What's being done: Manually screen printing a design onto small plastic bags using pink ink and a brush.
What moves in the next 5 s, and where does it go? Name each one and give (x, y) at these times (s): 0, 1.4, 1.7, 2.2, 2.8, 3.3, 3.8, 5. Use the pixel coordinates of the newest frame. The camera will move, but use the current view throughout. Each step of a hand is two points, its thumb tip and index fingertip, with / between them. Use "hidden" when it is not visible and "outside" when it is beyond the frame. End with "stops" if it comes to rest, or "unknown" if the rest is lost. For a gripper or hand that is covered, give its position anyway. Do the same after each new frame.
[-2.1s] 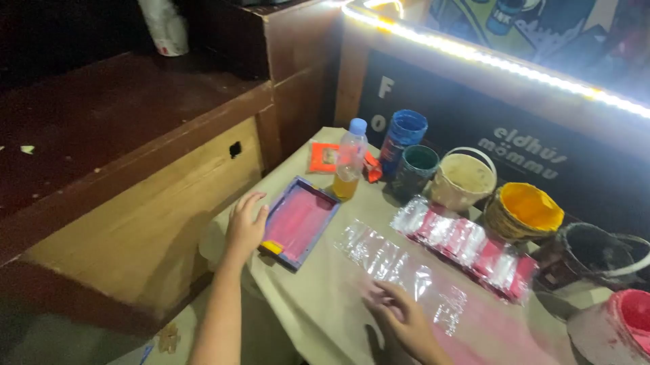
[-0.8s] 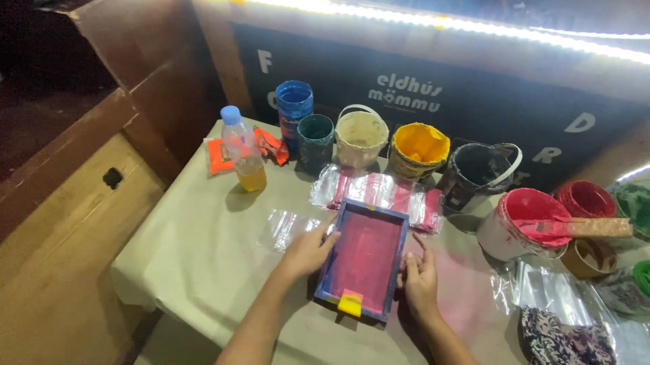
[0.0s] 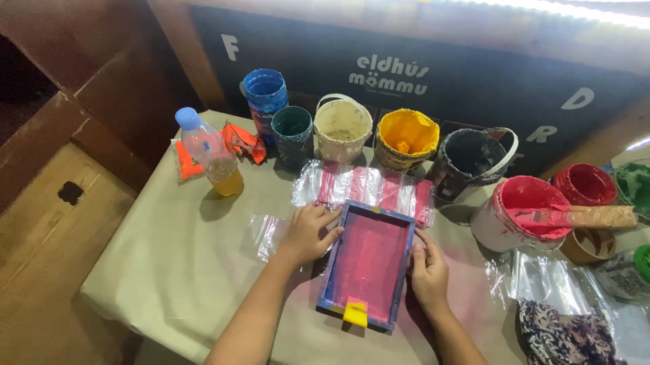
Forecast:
left hand: (342, 230)/(340, 208) (341, 235)/(339, 217) (338, 233)/(337, 215) (337, 234)/(334, 217) (336, 233)/(332, 218) (337, 235)/(330, 222) (335, 236)/(330, 217) (330, 227)/(333, 213)
right hand: (417, 244)/(413, 229) (411, 248)/(409, 233) (407, 249)/(404, 238) (403, 251)/(397, 244) (402, 252)/(397, 243) (397, 252)/(396, 244) (395, 252)/(396, 246) (554, 254)/(577, 247)

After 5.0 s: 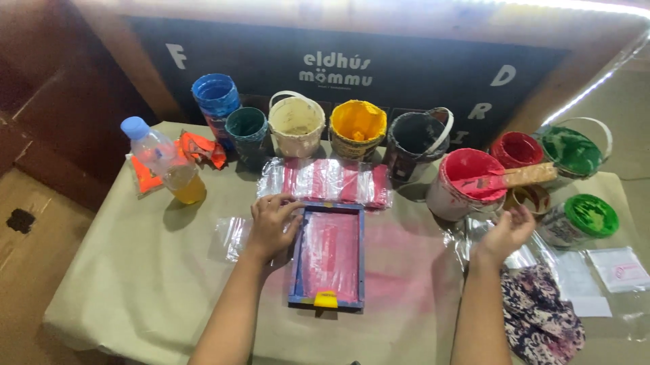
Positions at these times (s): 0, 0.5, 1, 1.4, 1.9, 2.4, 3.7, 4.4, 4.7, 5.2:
white bucket of pink ink: (466, 186) (469, 185) (462, 186) (444, 203) (409, 221) stops
ink-stained wooden stick: (510, 177) (510, 177) (510, 177) (510, 177) (510, 177) (443, 207) (435, 199) (441, 200) (457, 203) (428, 203)
right hand: (504, 216)/(522, 206) (491, 204)/(488, 205) (492, 212)/(491, 212) (477, 219)/(475, 215) (462, 218)/(447, 221) (466, 220)/(455, 201) (478, 174)/(471, 180) (487, 175)/(476, 184) (533, 185)/(521, 186) (512, 188)/(503, 187)

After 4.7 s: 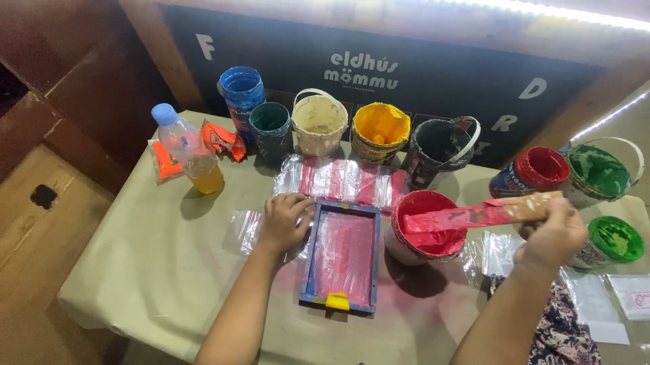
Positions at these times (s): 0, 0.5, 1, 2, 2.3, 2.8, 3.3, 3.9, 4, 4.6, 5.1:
white bucket of pink ink: (426, 229) (426, 229) (426, 229) (426, 229) (426, 229) (426, 229) (426, 229) (426, 229) (426, 229) (437, 225) (453, 204)
ink-stained wooden stick: (483, 214) (458, 211) (379, 219) (363, 228) (368, 225) (413, 218) (477, 207) (499, 216) (476, 213) (472, 204) (475, 189)
right hand: (561, 201)/(548, 202) (541, 203)/(531, 201) (416, 208)/(408, 203) (377, 236)/(365, 222) (386, 236)/(379, 219) (467, 224)/(459, 212) (566, 209)/(558, 203) (569, 209)/(565, 201) (531, 203)/(524, 197) (494, 195)/(494, 193) (489, 195)/(481, 180)

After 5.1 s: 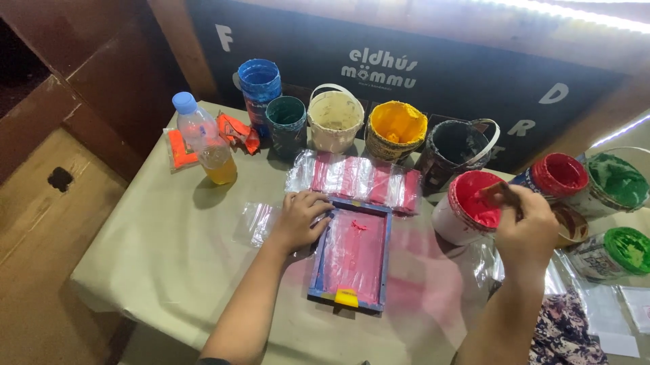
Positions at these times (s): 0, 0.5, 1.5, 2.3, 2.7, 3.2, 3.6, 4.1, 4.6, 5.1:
small yellow squeegee: (346, 298) (346, 298) (353, 301) (346, 229) (360, 222) (359, 240) (354, 270) (362, 219) (367, 255) (362, 272)
ink-stained wooden stick: (496, 195) (469, 212) stops
left hand: (329, 220)/(332, 208) (326, 217)/(332, 206) (351, 304)/(356, 299) (340, 235)/(347, 230) (353, 223)/(360, 220) (348, 243)/(357, 239) (347, 276)/(347, 275) (352, 223)/(358, 223) (359, 256)/(363, 258) (359, 282)/(355, 276)
right hand: (510, 201)/(502, 186) (454, 235)/(468, 193) (386, 242)/(389, 210) (377, 285)/(387, 215) (374, 282)/(386, 214) (373, 280)/(384, 216) (374, 274)/(383, 216) (373, 281)/(383, 217) (373, 279)/(384, 216) (375, 275)/(383, 216)

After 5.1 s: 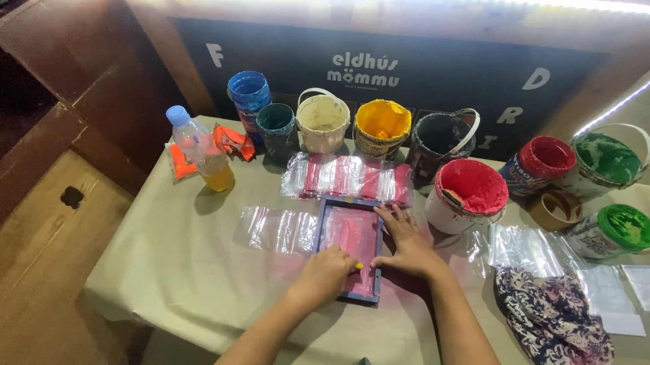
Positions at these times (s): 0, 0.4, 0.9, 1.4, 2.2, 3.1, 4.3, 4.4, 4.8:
small yellow squeegee: (357, 266) (354, 214) (349, 246) (344, 277) (359, 231) (356, 262) (355, 245) (354, 234) (358, 226)
left hand: (355, 275)/(351, 269) (348, 215)/(351, 217) (337, 248)/(345, 246) (326, 285)/(338, 276) (351, 234)/(357, 231) (339, 272)/(353, 259) (345, 248)/(354, 244) (346, 237)/(354, 233) (349, 227)/(357, 224)
right hand: (369, 267)/(373, 210) (367, 271)/(375, 209) (367, 272)/(376, 210) (369, 266)/(375, 210) (370, 271)/(378, 210) (375, 267)/(382, 218) stops

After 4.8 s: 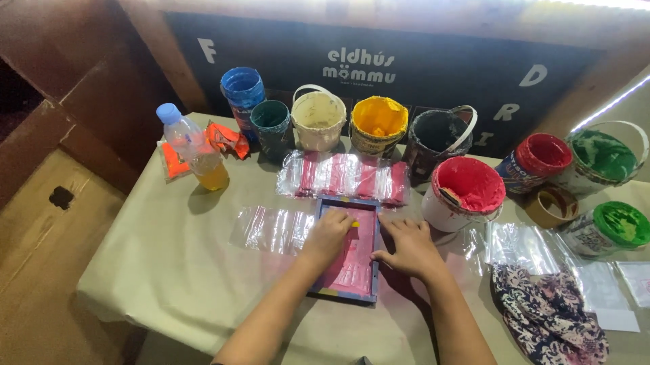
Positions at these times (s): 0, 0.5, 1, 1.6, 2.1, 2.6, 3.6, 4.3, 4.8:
small yellow squeegee: (354, 224) (351, 256) (351, 250) (365, 226) (364, 264) (357, 281) (354, 241) (348, 266) (348, 214)
left hand: (346, 225)/(354, 221) (340, 261)/(348, 257) (344, 255)/(348, 258) (359, 227)/(365, 227) (354, 261)/(362, 259) (341, 283)/(352, 279) (346, 240)/(348, 243) (346, 277)/(338, 276) (346, 212)/(345, 212)

